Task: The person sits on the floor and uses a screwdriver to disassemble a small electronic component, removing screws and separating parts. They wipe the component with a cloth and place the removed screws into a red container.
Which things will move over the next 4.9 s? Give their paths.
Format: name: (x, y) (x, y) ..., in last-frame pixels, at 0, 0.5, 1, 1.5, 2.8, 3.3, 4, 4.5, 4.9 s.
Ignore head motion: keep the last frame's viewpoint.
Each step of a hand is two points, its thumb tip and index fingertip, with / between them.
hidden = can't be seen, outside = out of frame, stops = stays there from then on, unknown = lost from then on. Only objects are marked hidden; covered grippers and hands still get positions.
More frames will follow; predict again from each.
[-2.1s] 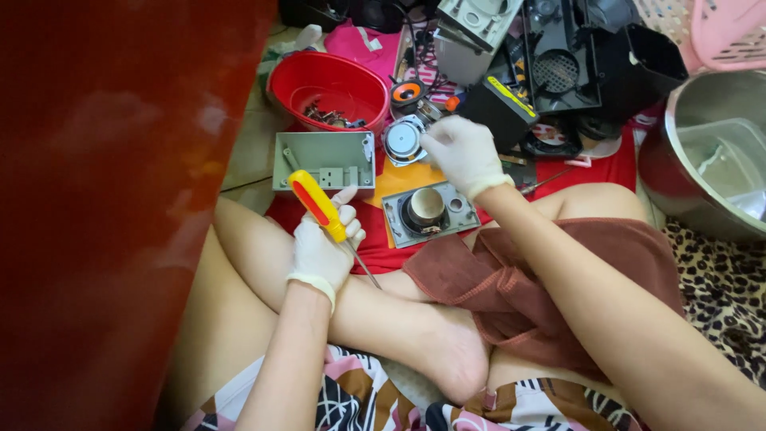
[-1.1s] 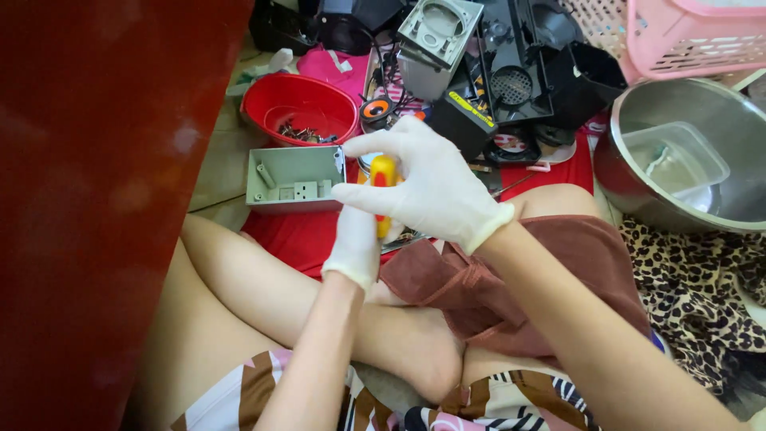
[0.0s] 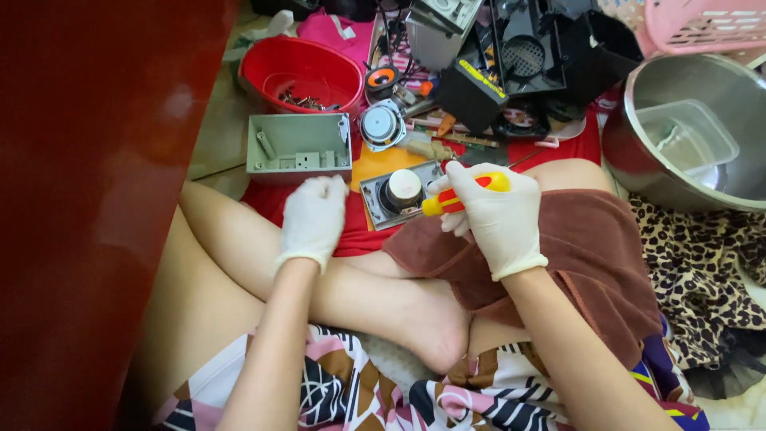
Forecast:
yellow and red screwdriver: (440, 204) (441, 203) (437, 201) (403, 189) (401, 185) (402, 182) (399, 179) (404, 175) (399, 180)
left hand: (346, 181)/(350, 192) (369, 206)/(364, 222) (368, 207)/(362, 225) (368, 210)/(363, 227) (370, 211)/(363, 227) (414, 198)/(401, 178) (415, 190)/(394, 170) (413, 182)/(394, 162) (414, 188)/(397, 172)
right hand: (441, 163)/(450, 182) (448, 177)/(446, 185) (433, 168)/(439, 182) (384, 176)/(398, 161) (392, 188)/(400, 166) (416, 188)/(394, 165) (388, 150)/(412, 131) (383, 132)/(412, 126) (387, 146)/(401, 132)

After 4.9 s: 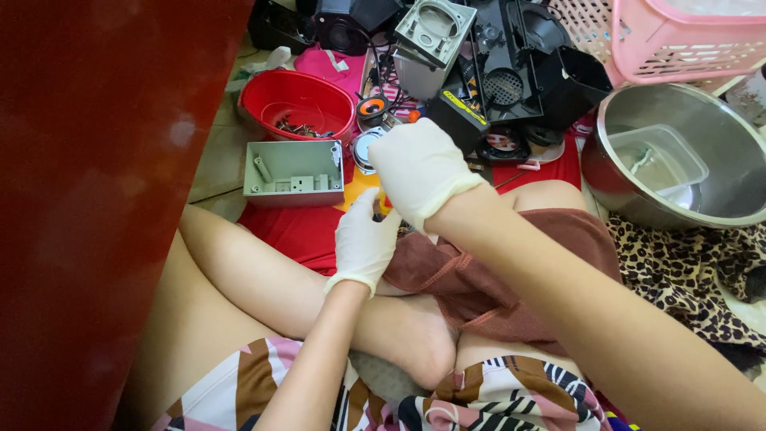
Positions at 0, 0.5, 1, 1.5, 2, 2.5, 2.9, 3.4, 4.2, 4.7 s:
left hand: (401, 211)/(385, 196) (402, 206)/(384, 196) (403, 209)/(390, 205) (406, 205)/(385, 194) (406, 207)/(388, 200) (406, 211)/(391, 199) (405, 215)/(392, 202) (413, 216)/(394, 199) (409, 216)/(398, 203) (408, 215)/(396, 208)
right hand: (376, 171)/(388, 159) (370, 173)/(404, 159) (361, 188)/(406, 165) (365, 177)/(410, 161) (377, 188)/(411, 168) (385, 192)/(407, 169) (383, 190)/(399, 172) (373, 177)/(408, 171) (376, 185)/(416, 176) (386, 196)/(402, 173)

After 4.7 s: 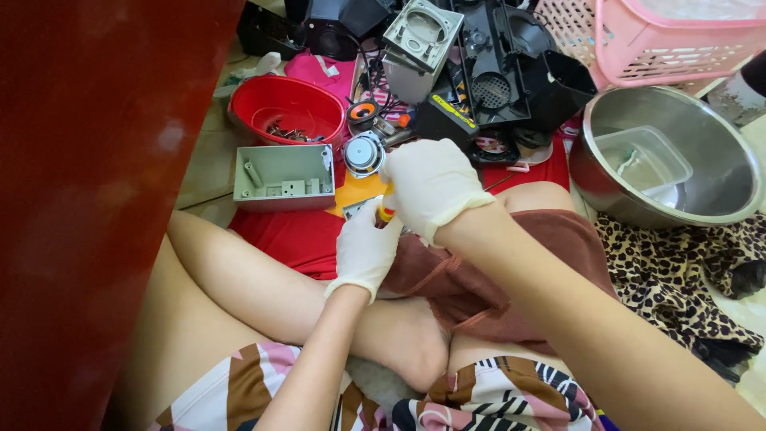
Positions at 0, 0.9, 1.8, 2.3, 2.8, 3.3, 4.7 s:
yellow and red screwdriver: (385, 213) (386, 214) (391, 213) (391, 215) (429, 217) (434, 216) (444, 212)
left hand: (402, 219)/(391, 211) (399, 220)/(386, 205) (404, 223)/(390, 211) (403, 230)/(391, 221) (378, 247)/(366, 236) (380, 246)/(365, 236) (375, 240)/(367, 232)
right hand: (381, 200)/(396, 177) (380, 198)/(391, 173) (388, 204)/(394, 176) (375, 199)/(389, 181) (424, 188)/(434, 193) (432, 187)/(440, 195) (448, 178)/(456, 191)

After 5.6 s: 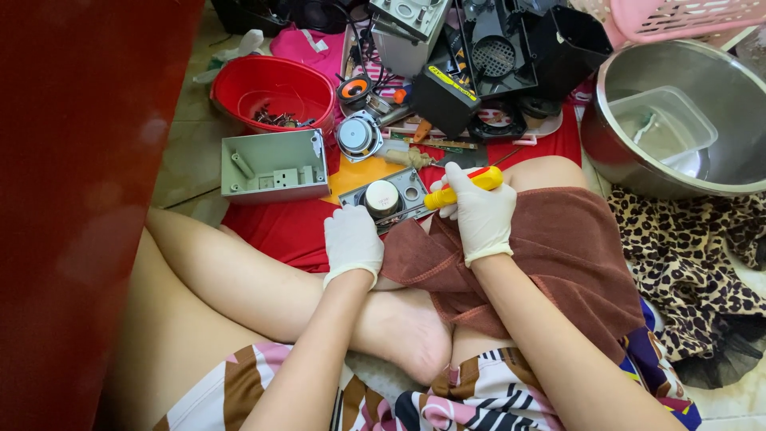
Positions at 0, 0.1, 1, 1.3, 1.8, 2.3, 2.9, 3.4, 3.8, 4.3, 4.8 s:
yellow and red screwdriver: (440, 199) (440, 199) (442, 197) (442, 198) (442, 198) (442, 198) (446, 196) (449, 197) (449, 198) (437, 194) (393, 179)
left hand: (363, 229)/(362, 223) (362, 227)/(363, 222) (369, 214)/(361, 219) (370, 216)/(362, 222) (371, 223)/(363, 223) (363, 213)/(364, 216) (312, 115)/(309, 114) (312, 122)/(309, 117) (313, 124)/(309, 119) (315, 159)/(312, 152) (326, 204)/(324, 192)
right hand: (443, 165)/(453, 176) (443, 165)/(453, 176) (446, 163)/(452, 177) (446, 164)/(452, 178) (446, 165)/(451, 179) (444, 164)/(452, 176) (451, 164)/(454, 176) (447, 163)/(458, 176) (447, 163)/(458, 176) (429, 166)/(445, 170) (383, 163)/(392, 160)

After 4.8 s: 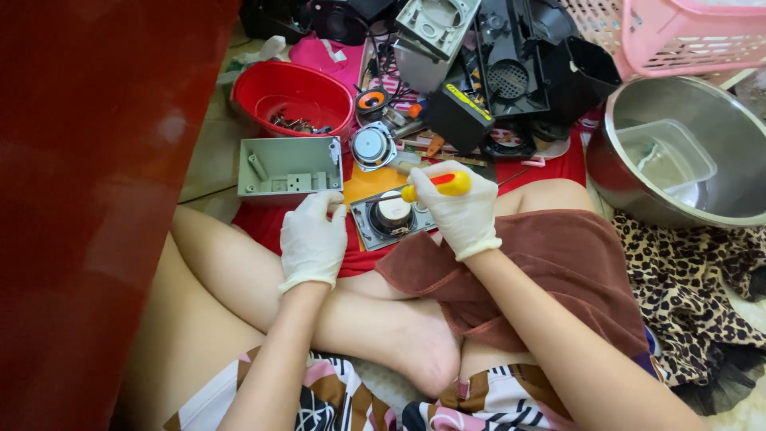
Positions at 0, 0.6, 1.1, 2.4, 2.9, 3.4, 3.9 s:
yellow and red screwdriver: (415, 192) (402, 186) (381, 172) (362, 162) (376, 158) (368, 178) (364, 169)
left hand: (343, 210)/(342, 199) (346, 211)/(345, 199) (347, 213)/(346, 200) (346, 216)/(349, 209) (361, 201)/(342, 182) (377, 184)/(373, 174) (384, 170)/(364, 158)
right hand: (407, 176)/(416, 173) (390, 169)/(404, 166) (372, 164)/(377, 160) (349, 158)/(366, 134) (386, 148)/(361, 144) (345, 139)/(374, 137) (344, 156)/(363, 138)

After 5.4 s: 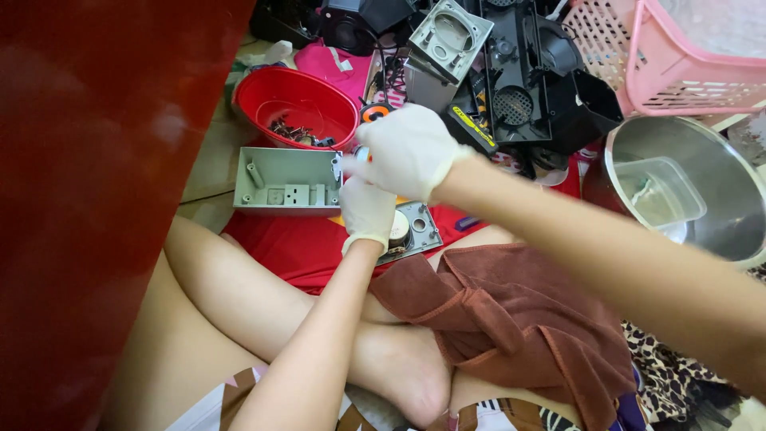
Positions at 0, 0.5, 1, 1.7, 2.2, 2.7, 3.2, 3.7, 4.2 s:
yellow and red screwdriver: (367, 177) (375, 176) (372, 169) (377, 175) (371, 167) (372, 171) (378, 169) (377, 165) (382, 171)
left hand: (424, 206)/(409, 186) (414, 193)/(405, 178) (394, 178)/(389, 170) (386, 176)/(383, 172) (392, 171)/(385, 168) (387, 173)/(381, 172) (393, 174)/(389, 170) (399, 166)/(389, 167) (401, 175)/(394, 171)
right hand: (355, 170)/(379, 157) (366, 165)/(375, 146) (370, 185)/(375, 167) (363, 144)/(398, 135) (377, 171)/(363, 158) (361, 161)/(383, 141) (362, 150)/(397, 135) (361, 133)/(409, 134) (370, 156)/(402, 136)

